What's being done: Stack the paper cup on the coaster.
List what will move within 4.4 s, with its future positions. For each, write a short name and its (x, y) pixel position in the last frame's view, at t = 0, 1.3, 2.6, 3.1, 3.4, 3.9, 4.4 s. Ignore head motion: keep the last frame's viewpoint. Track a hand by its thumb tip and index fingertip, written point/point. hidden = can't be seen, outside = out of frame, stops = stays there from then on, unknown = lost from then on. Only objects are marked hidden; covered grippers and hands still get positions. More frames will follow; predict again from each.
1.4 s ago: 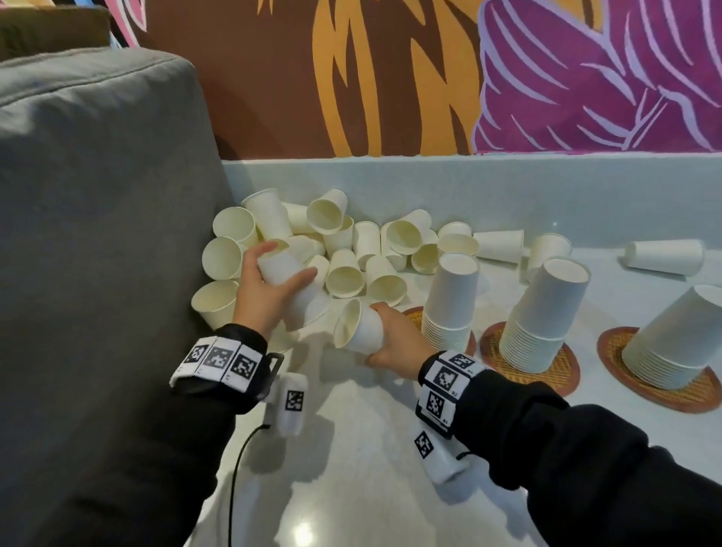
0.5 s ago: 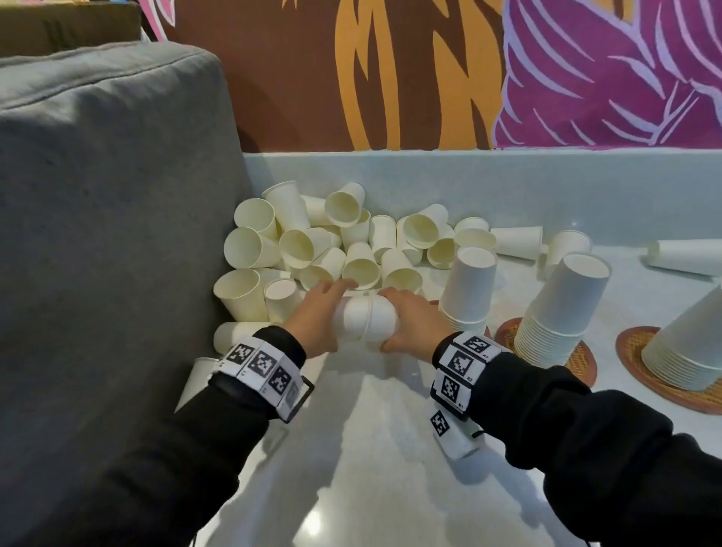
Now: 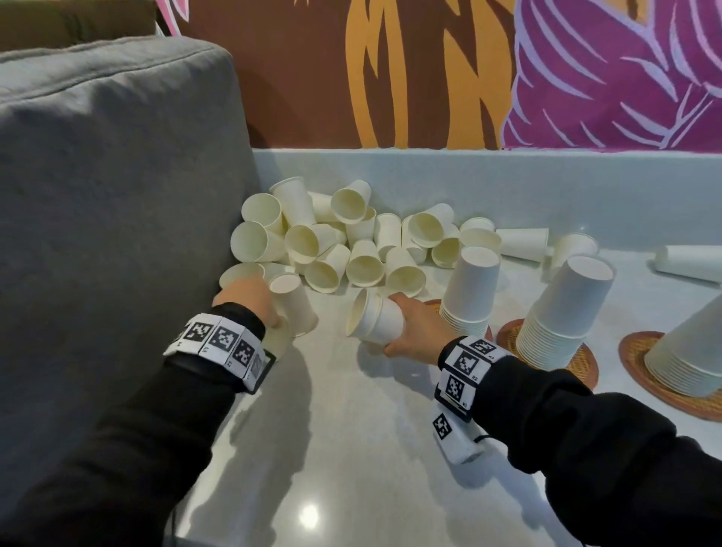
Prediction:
white paper cup: (382, 320) (532, 197) (446, 258) stops
white paper cup: (363, 315) (500, 230) hidden hidden hidden hidden hidden
white paper cup: (275, 336) (500, 237) hidden hidden hidden hidden hidden
white paper cup: (293, 302) (293, 302) (293, 302) (293, 302) (291, 302) (371, 307) (374, 324)
left hand: (279, 312)/(263, 301) (471, 228)/(499, 194) (406, 277)/(386, 248) (240, 394)/(224, 359) (305, 325)/(281, 326) (298, 305)/(307, 276) (280, 315)/(279, 306)
right hand: (378, 353)/(382, 306) (492, 188)/(507, 191) (429, 270)/(473, 223) (373, 276)/(382, 236) (327, 332)/(339, 291) (367, 338)/(380, 296) (373, 357)/(380, 314)

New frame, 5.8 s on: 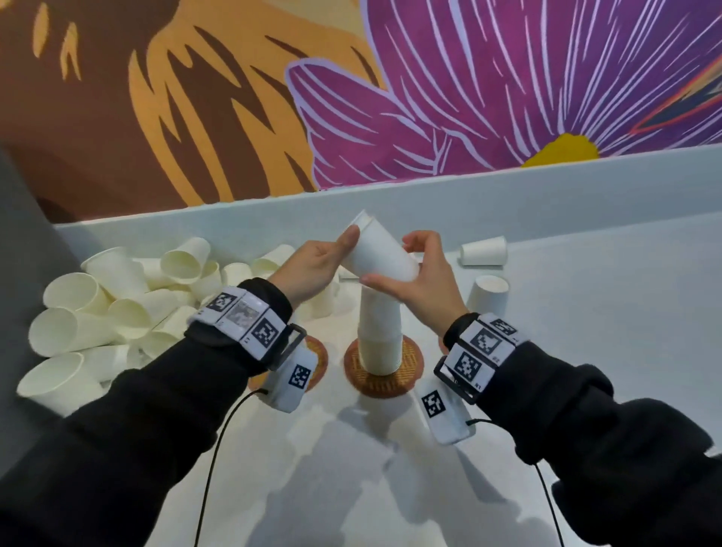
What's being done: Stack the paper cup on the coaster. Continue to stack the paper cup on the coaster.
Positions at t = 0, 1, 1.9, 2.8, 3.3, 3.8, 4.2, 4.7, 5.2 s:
white paper cup: (380, 253) (387, 257) (381, 299) stops
white paper cup: hidden hidden hidden hidden hidden hidden (174, 330) (179, 335) (187, 350)
left hand: (363, 221)/(363, 269) (355, 278)/(366, 292) (341, 260)/(333, 264) (373, 260)/(366, 273) (304, 217)/(297, 231) (184, 337)/(182, 321) (156, 356)/(170, 344) (153, 326)/(159, 343) (93, 370)/(96, 368)
right hand: (365, 275)/(404, 238) (365, 258)/(372, 218) (401, 255)/(398, 243) (371, 324)/(370, 283) (373, 230)/(378, 208) (198, 324)/(189, 318) (186, 368)/(180, 359) (170, 365)/(187, 306) (177, 385)/(194, 334)

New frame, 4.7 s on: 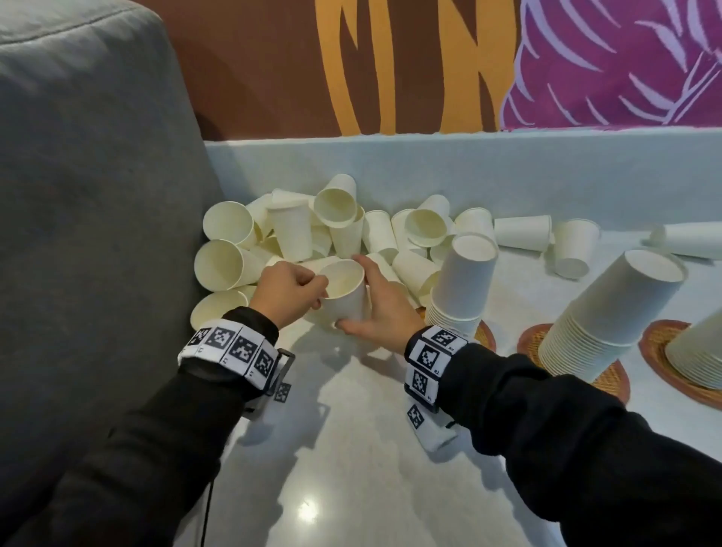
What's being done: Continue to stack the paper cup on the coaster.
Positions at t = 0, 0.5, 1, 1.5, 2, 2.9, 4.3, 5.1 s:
white paper cup: (217, 310) (217, 310) (217, 310) (217, 310) (217, 310) (335, 311) (693, 162) (605, 290)
white paper cup: (344, 289) (348, 306) (415, 271) (492, 227) (458, 276) stops
white paper cup: (262, 302) (270, 305) (375, 229) (461, 263) hidden hidden hidden hidden
left hand: (321, 275)/(324, 295) (260, 312)/(257, 309) (413, 213)/(402, 213) (446, 205)/(459, 220) (391, 281)/(392, 271) (354, 304)/(338, 275) (684, 95)/(664, 103) (674, 286)/(665, 264)
right hand: (337, 322)/(352, 257) (342, 345)/(355, 289) (377, 300)/(403, 227) (456, 215)/(483, 177) (432, 264)/(449, 233) (346, 335)/(346, 281) (663, 208)/outside (591, 337)/(596, 285)

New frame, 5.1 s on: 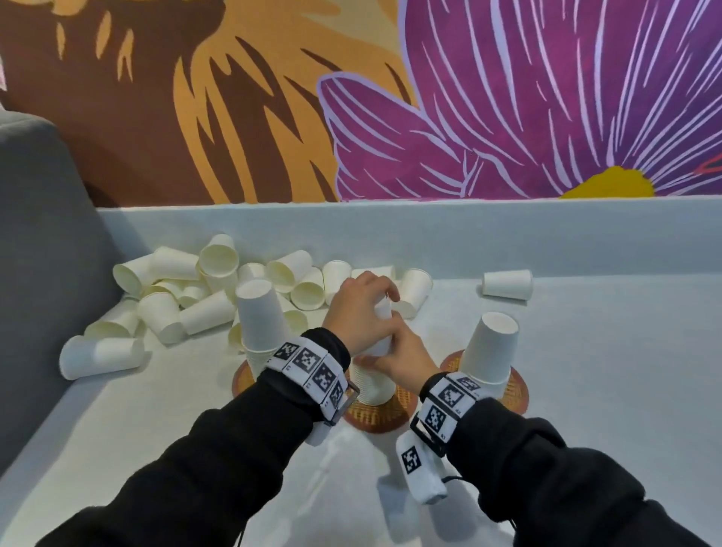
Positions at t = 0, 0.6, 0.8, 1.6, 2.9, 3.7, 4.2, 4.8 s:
white paper cup: (379, 321) (368, 306) (363, 294) stops
white paper cup: (102, 356) (102, 356) (102, 356) (71, 354) (177, 340) (180, 340) (162, 329) (195, 333)
white paper cup: (115, 321) (115, 321) (115, 321) (115, 321) (112, 312) (125, 282) (169, 265) (128, 312)
left hand: (399, 315)/(398, 299) (388, 292)/(380, 274) (380, 266)/(362, 248) (119, 356)/(126, 334) (135, 330)/(127, 320) (65, 283)/(79, 270) (145, 285)/(160, 296) (113, 434)/(162, 393)
right hand: (351, 357)/(373, 318) (342, 337)/(361, 304) (333, 311)/(363, 270) (171, 361)/(156, 345) (176, 368)/(196, 323) (178, 369)/(200, 326) (160, 360)/(188, 311) (183, 361)/(220, 322)

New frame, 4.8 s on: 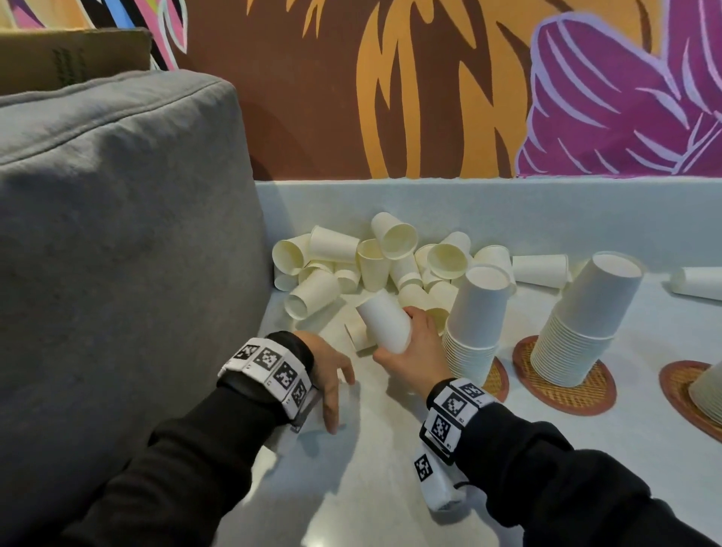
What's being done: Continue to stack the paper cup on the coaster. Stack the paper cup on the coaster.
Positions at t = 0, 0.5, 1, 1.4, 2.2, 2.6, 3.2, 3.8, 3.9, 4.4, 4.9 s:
white paper cup: (385, 320) (388, 327) (378, 345) (468, 292) hidden hidden hidden hidden hidden hidden hidden
white paper cup: (312, 293) (315, 289) (388, 301) (463, 212) (482, 299) stops
white paper cup: (360, 332) (360, 332) (383, 339) (397, 343) (539, 184) (621, 291) (622, 283) (623, 276) stops
white paper cup: (697, 283) (697, 283) (697, 283) (697, 283) (697, 283) (697, 283) (697, 283) (706, 284) (701, 285) (688, 292) outside
white paper cup: (586, 280) (586, 280) (586, 280) (586, 280) (586, 280) (586, 280) (590, 278) (595, 275) (595, 279) (678, 286) outside
left hand: (333, 426)/(351, 382) (326, 268)/(307, 248) (397, 252)/(403, 264) (390, 375)/(381, 335) (544, 184)/(493, 170) (662, 280)/(627, 248) outside (614, 293)/(586, 267) (605, 300)/(576, 272) (688, 301)/(660, 268) outside
right hand: (373, 350)/(401, 309) (376, 359)/(400, 314) (351, 345)/(375, 310) (421, 254)/(466, 214) (464, 359)/(499, 311) (631, 381)/(631, 374) outside outside outside (714, 271)/(699, 276) outside

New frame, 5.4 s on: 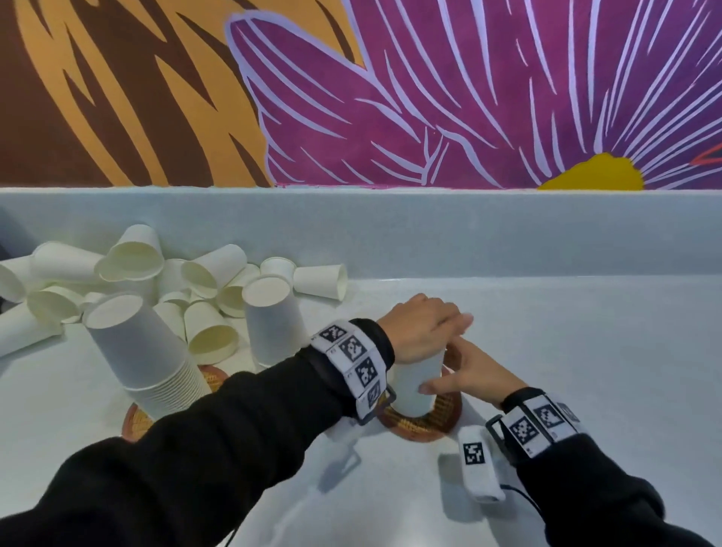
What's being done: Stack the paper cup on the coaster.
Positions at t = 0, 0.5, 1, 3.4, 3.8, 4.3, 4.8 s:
white paper cup: (417, 372) (412, 340) stops
white paper cup: (320, 281) (310, 280) (326, 262) (338, 226) (368, 189) (400, 230) (445, 199)
white paper cup: (278, 268) (278, 268) (278, 268) (254, 247) (244, 135) (352, 208) (296, 138)
left hand: (468, 313)/(459, 330) (358, 286)/(346, 277) (357, 271)/(342, 263) (238, 237)/(232, 231) (218, 137)/(245, 91) (379, 233)/(374, 184) (321, 97)/(249, 72)
right hand: (418, 393)/(417, 343) (455, 348)/(418, 324) (429, 318)/(409, 296) (369, 218)/(364, 238) (404, 196)/(387, 196) (377, 212)/(378, 212) (488, 216)/(467, 204)

